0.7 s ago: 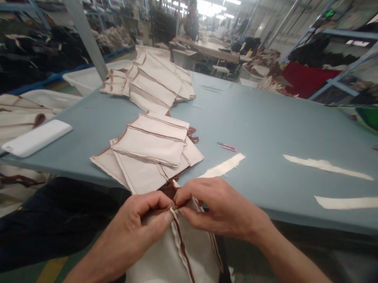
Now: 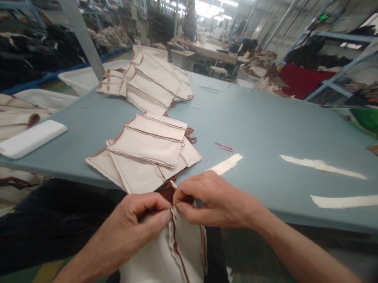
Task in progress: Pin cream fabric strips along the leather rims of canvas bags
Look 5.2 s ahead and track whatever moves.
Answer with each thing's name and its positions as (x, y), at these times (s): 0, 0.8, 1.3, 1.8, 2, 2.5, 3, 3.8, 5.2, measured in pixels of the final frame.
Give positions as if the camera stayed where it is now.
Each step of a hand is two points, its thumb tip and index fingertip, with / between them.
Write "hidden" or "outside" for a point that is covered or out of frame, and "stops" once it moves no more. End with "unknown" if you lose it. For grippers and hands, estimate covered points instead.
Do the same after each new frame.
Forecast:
cream canvas bag with brown leather rim: (167, 245) (158, 247) (160, 253) (157, 257) (151, 255) (151, 257) (156, 254) (151, 260) (155, 258)
left hand: (169, 213)/(168, 229) (160, 216)/(148, 228) (154, 212)/(153, 226) (152, 220)/(156, 228) (151, 218)/(150, 226) (153, 219)/(151, 229) (157, 233)/(152, 244) (147, 226)/(151, 236) (140, 229)/(157, 227)
right hand: (184, 204)/(181, 214) (171, 216)/(173, 216) (173, 215)/(169, 213) (173, 219)/(170, 220) (169, 213)/(167, 216) (171, 205)/(169, 214) (182, 191)/(173, 194) (166, 226)/(165, 231) (165, 226)/(166, 228)

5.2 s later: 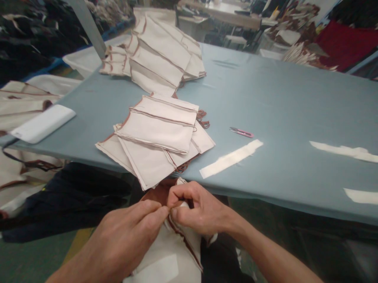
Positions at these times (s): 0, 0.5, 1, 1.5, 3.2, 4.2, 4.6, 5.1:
cream canvas bag with brown leather rim: (168, 248) (165, 250) (165, 252) (162, 255) (193, 243) (202, 234) (201, 233) (197, 231)
right hand: (177, 216)/(179, 218) (185, 219)/(184, 228) (182, 223)/(184, 230) (184, 220)/(185, 231) (212, 199)/(224, 207) (194, 200)/(206, 212) (181, 220)/(195, 210) (193, 210)/(189, 211)

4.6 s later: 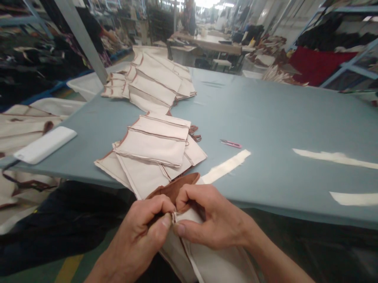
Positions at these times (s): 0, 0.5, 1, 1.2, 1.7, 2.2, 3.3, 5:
cream canvas bag with brown leather rim: (192, 240) (189, 239) (189, 244) (188, 244) (186, 243) (188, 244) (181, 251) (182, 245)
left hand: (168, 214)/(168, 232) (168, 219)/(169, 239) (172, 229)/(162, 245) (168, 228)/(165, 244) (168, 229)/(164, 249) (172, 239)/(164, 259) (164, 243)/(161, 260) (148, 234)/(172, 230)
right hand: (174, 228)/(186, 218) (185, 219)/(181, 220) (181, 231)/(186, 234) (181, 230)/(184, 233) (178, 228)/(187, 230) (186, 241)/(189, 239) (178, 236)/(181, 240) (178, 230)/(180, 235)

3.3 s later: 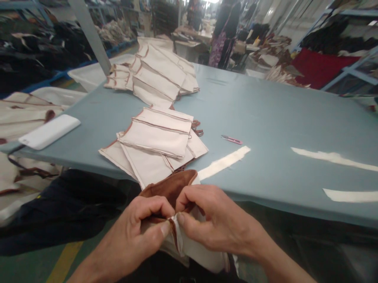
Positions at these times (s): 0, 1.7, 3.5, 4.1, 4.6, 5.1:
cream canvas bag with brown leather rim: (184, 230) (185, 225) (182, 227) (186, 228) (186, 229) (187, 238)
left hand: (168, 222)/(166, 237) (153, 215)/(175, 212) unknown
right hand: (182, 217)/(184, 220) (182, 212)/(183, 217) (198, 235)/(205, 217) (188, 235)/(200, 204) (186, 222)/(193, 211) (185, 231)/(191, 224)

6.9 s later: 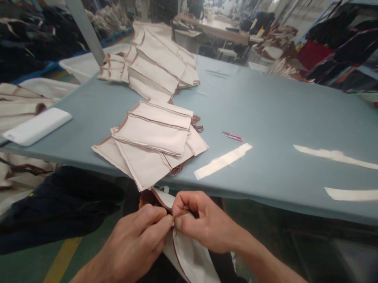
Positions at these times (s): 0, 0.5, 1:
left hand: (158, 222)/(174, 226) (165, 225)/(164, 243) (170, 231)/(158, 254)
right hand: (179, 229)/(180, 224) (185, 227)/(183, 230) (183, 236)/(186, 236)

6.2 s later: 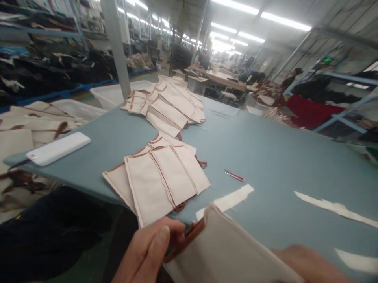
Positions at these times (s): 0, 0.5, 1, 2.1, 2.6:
cream canvas bag with brown leather rim: (227, 255) (189, 267) (190, 280) (181, 266) (170, 266)
left hand: (165, 221)/(179, 225) (177, 249)/(178, 267) (170, 266)/(171, 273) (173, 251)/(171, 272) (169, 249)/(168, 269)

